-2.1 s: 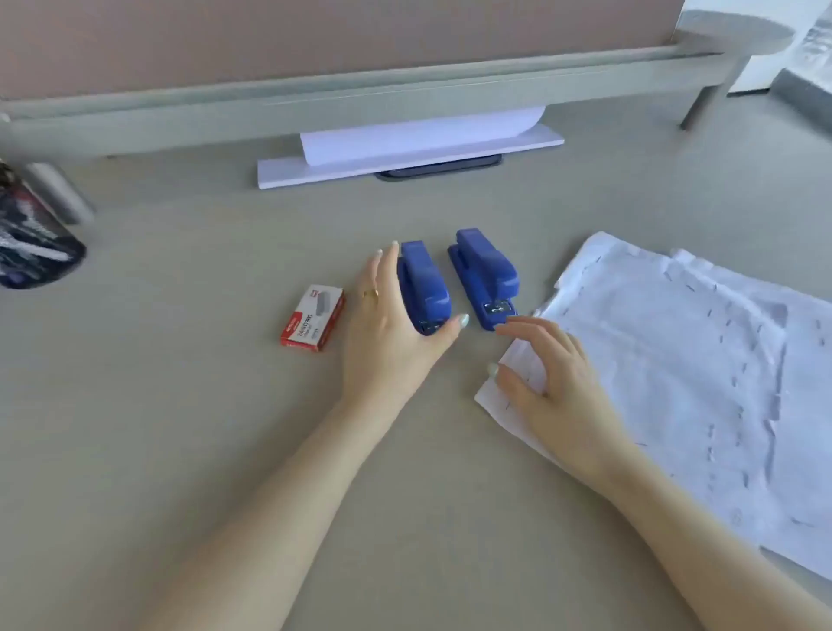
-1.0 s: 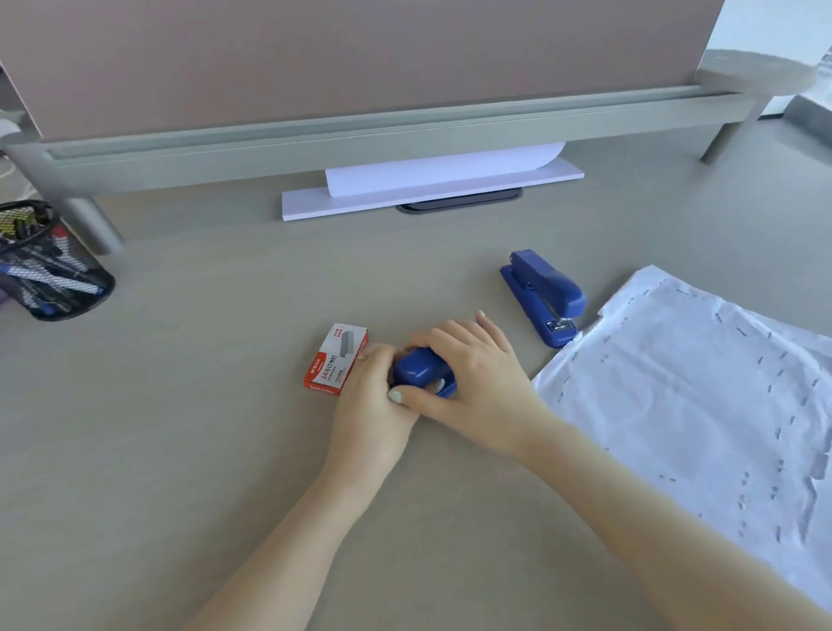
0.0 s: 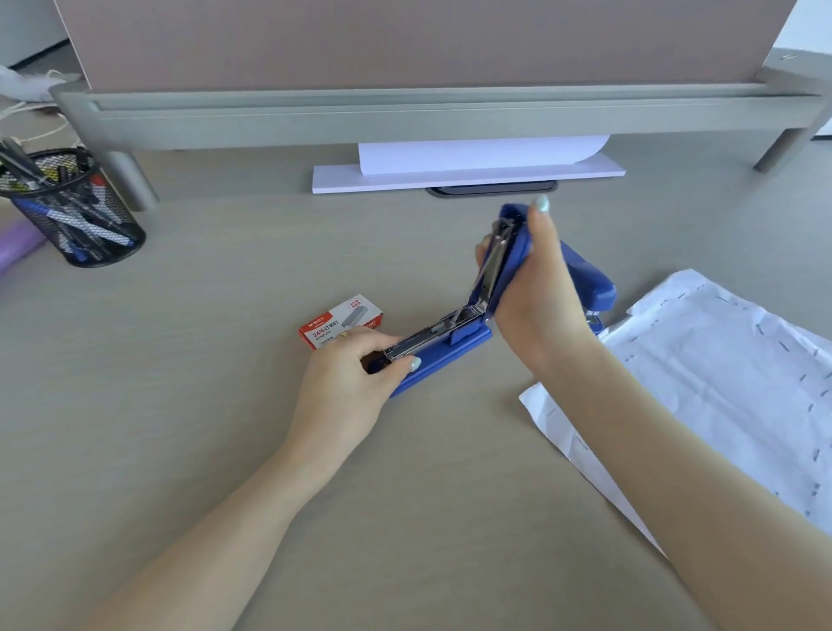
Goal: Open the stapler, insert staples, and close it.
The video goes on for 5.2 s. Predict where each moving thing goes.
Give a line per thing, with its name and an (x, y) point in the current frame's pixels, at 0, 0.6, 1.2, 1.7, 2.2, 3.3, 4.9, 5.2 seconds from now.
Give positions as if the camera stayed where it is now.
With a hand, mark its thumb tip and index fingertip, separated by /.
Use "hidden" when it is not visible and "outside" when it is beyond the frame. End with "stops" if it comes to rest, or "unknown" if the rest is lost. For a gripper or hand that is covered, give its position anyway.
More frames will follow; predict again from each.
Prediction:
blue stapler: (455, 332) (449, 323) (445, 329) (481, 318) stops
red and white staple box: (341, 321) (341, 321) (345, 317) (366, 306) (379, 383) (364, 375) (370, 343) (396, 337)
left hand: (410, 353)/(413, 344) (394, 353)/(398, 348) (366, 314)/(342, 283) (392, 322)/(381, 271) (409, 401)/(395, 343) (399, 381)/(376, 327) (386, 374)/(380, 337) (411, 362)/(400, 321)
right hand: (529, 195)/(494, 225) (545, 266)/(515, 240) (517, 284)/(490, 278) (426, 274)/(423, 277) (391, 347)/(393, 360) (424, 353)/(396, 355) (400, 364)/(390, 326) (415, 344)/(400, 325)

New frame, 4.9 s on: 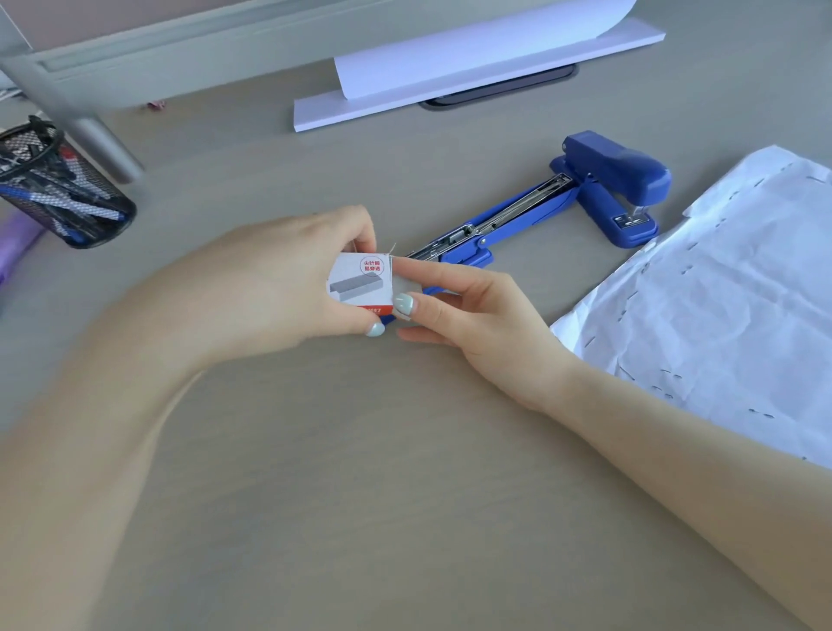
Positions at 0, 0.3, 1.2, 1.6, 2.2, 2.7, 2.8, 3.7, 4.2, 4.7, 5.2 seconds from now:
blue stapler: (474, 242) (474, 242) (474, 242) (474, 242) (474, 242) (474, 242) (474, 242) (474, 242) (474, 242) (474, 242) (406, 274)
red and white staple box: (360, 282) (384, 270) (393, 271) (372, 272) (372, 286) (378, 289) (379, 286) (315, 276) (254, 300) stops
strip of staples: hidden hidden (435, 259) (466, 200) hidden hidden hidden (466, 273) (440, 254) (411, 271) (400, 268)
left hand: (385, 315)/(369, 274) (408, 297)/(387, 251) (445, 290)/(427, 229) (419, 276)/(395, 235) (426, 278)/(394, 251) (424, 284)/(398, 229) (423, 284)/(395, 237) (333, 270)/(323, 250) (452, 266)/(454, 270) (390, 256)/(406, 259) (381, 283)/(375, 283)
right hand: (396, 302)/(379, 260) (409, 276)/(390, 257) (436, 235)/(453, 246) (473, 175)/(473, 185) (400, 249)/(414, 253) (402, 250)/(399, 258) (404, 251)/(393, 240) (449, 255)/(425, 229) (432, 230)/(420, 218) (420, 266)/(403, 259) (413, 255)/(394, 257)

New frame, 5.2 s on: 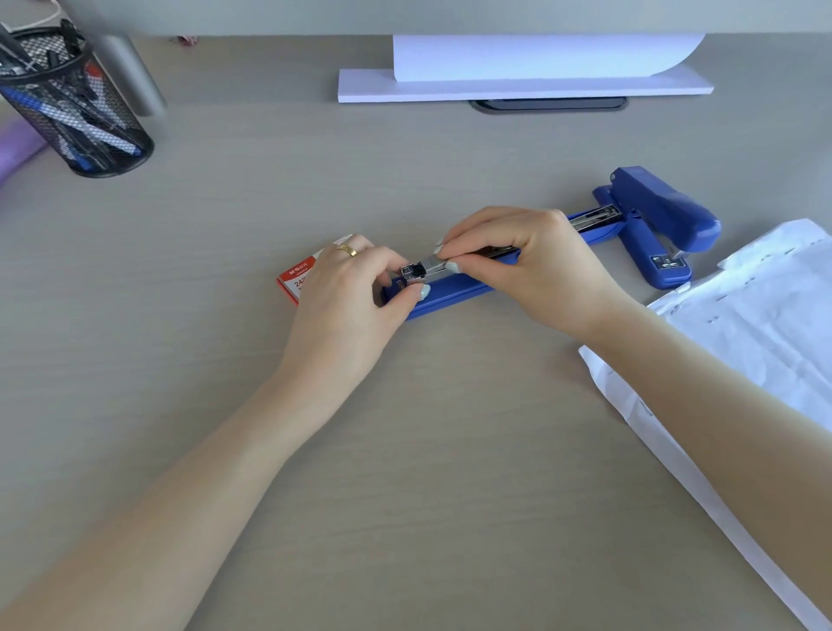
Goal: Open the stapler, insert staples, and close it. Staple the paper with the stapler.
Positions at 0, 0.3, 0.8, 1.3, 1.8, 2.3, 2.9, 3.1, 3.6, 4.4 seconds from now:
blue stapler: (465, 276) (462, 278) (464, 278) (491, 259) (484, 263) (425, 276) (433, 287) (431, 288) (492, 308) (474, 321)
strip of staples: (438, 265) (438, 267) (425, 265) (411, 263) (411, 263) hidden hidden hidden hidden hidden
white paper sheet with staples: (754, 345) (754, 345) (754, 345) (754, 345) (754, 345) (754, 345) (754, 345) (754, 345) (754, 345) (768, 451)
left hand: (418, 278)/(411, 276) (416, 277)/(410, 278) (418, 278)/(406, 282) (409, 272)/(397, 281) (407, 272)/(395, 288) (418, 278)/(407, 277) (417, 250)/(398, 274) (417, 251)/(397, 277) (460, 271)/(471, 258) (462, 315)/(462, 296)
right hand: (457, 256)/(437, 253) (455, 255)/(433, 255) (459, 280)/(414, 267) (598, 245)/(602, 193) (599, 180)/(584, 108) (444, 265)/(392, 236) (439, 213)/(426, 229) (442, 214)/(433, 230) (689, 392)/(672, 350) (557, 417)/(569, 330)

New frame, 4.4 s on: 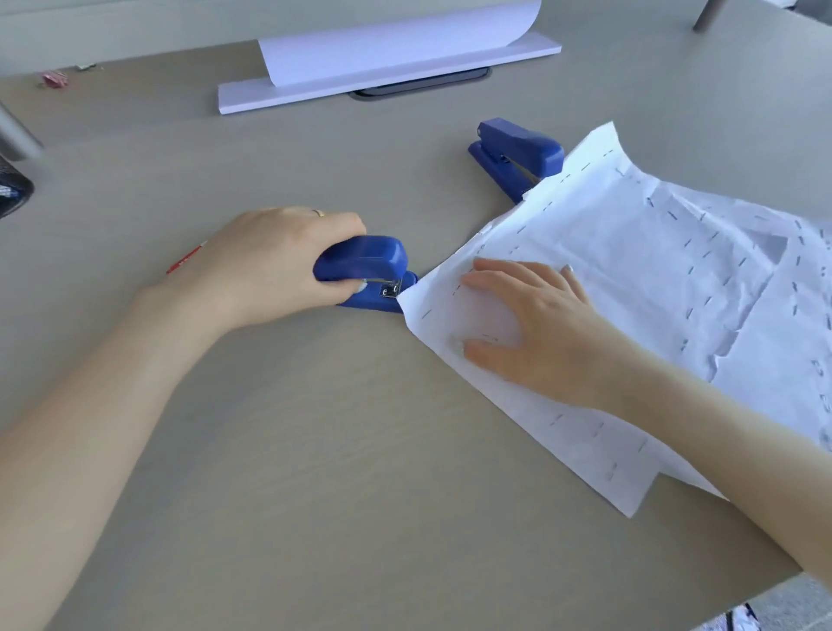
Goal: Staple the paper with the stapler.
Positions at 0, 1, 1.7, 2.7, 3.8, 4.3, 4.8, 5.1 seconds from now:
blue stapler: (361, 271) (337, 294) (332, 279) (361, 287) (305, 266) (260, 280) stops
white paper sheet with staples: (598, 306) (550, 335) (513, 344) (507, 343) (521, 334) (628, 272) (543, 278) (531, 269)
left hand: (356, 271)/(351, 254) (347, 297)/(337, 288) (330, 224)/(322, 255) (345, 217)/(345, 214) (321, 232)/(300, 228) (462, 161)/(456, 148) (417, 145)/(413, 167) (456, 126)/(415, 191)
right hand: (454, 338)/(454, 264) (393, 254)/(398, 260) (359, 245)/(346, 243) (363, 259)/(397, 254) (423, 193)/(431, 214) unknown

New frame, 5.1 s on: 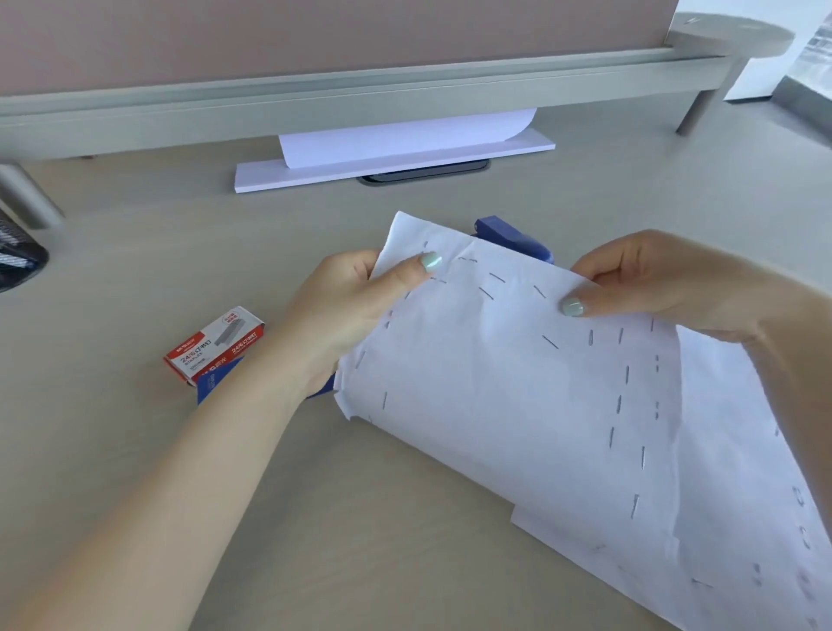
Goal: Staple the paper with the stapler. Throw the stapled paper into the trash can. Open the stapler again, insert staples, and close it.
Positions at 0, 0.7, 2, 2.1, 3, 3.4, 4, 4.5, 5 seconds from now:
blue stapler: (227, 380) (227, 380) (227, 380) (227, 380) (227, 380) (227, 380) (227, 380) (227, 380) (327, 332)
blue stapler: (511, 238) (511, 238) (511, 238) (511, 238) (511, 238) (511, 238) (511, 238) (511, 238) (501, 259)
white paper sheet with staples: (520, 371) (691, 259) outside outside outside outside hidden hidden hidden
white paper sheet with staples: (734, 494) (734, 494) (734, 494) (734, 494) (734, 494) (734, 494) (670, 498) (586, 462) (561, 434)
left hand: (447, 259)/(410, 296) (630, 248)/(728, 182) outside outside outside outside (636, 551)/(652, 463) (497, 458)/(528, 404) (332, 322)/(312, 328)
right hand: (564, 318)/(556, 320) (828, 269)/outside outside outside outside outside (617, 355)/(628, 304) (537, 262)/(528, 210) (510, 265)/(505, 225)

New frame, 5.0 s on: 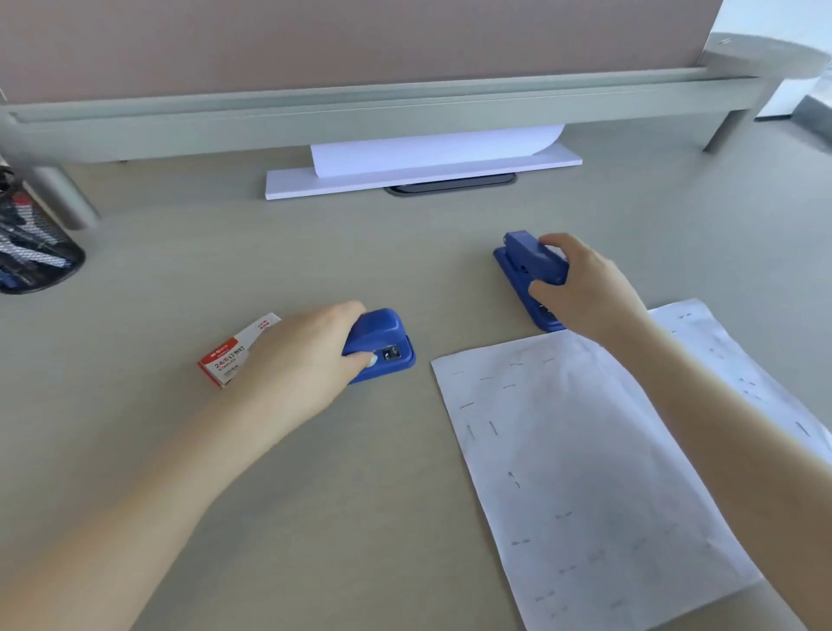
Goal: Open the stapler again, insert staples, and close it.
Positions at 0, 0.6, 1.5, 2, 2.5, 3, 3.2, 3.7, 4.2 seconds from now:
blue stapler: (367, 346) (374, 292) stops
blue stapler: (532, 276) (507, 279) (418, 372) (390, 373) (448, 359) (453, 353) (429, 362) stops
red and white staple box: (237, 350) (237, 350) (237, 350) (237, 350) (237, 350) (237, 350) (237, 350) (306, 340) (304, 337)
left hand: (365, 334)/(346, 340) (470, 334)/(467, 214) (400, 378)/(410, 365) (379, 378)/(404, 369) (385, 372)/(390, 374) (385, 370)/(387, 357) (319, 358)/(270, 303) (328, 359)/(316, 305) (317, 354)/(308, 304)
right hand: (542, 282)/(537, 241) (517, 278)/(500, 241) (449, 369)/(444, 320) (360, 376)/(371, 352) (551, 222)/(516, 241) (581, 301)/(545, 278) (575, 291)/(531, 268) (298, 314)/(306, 295) (316, 305)/(304, 296)

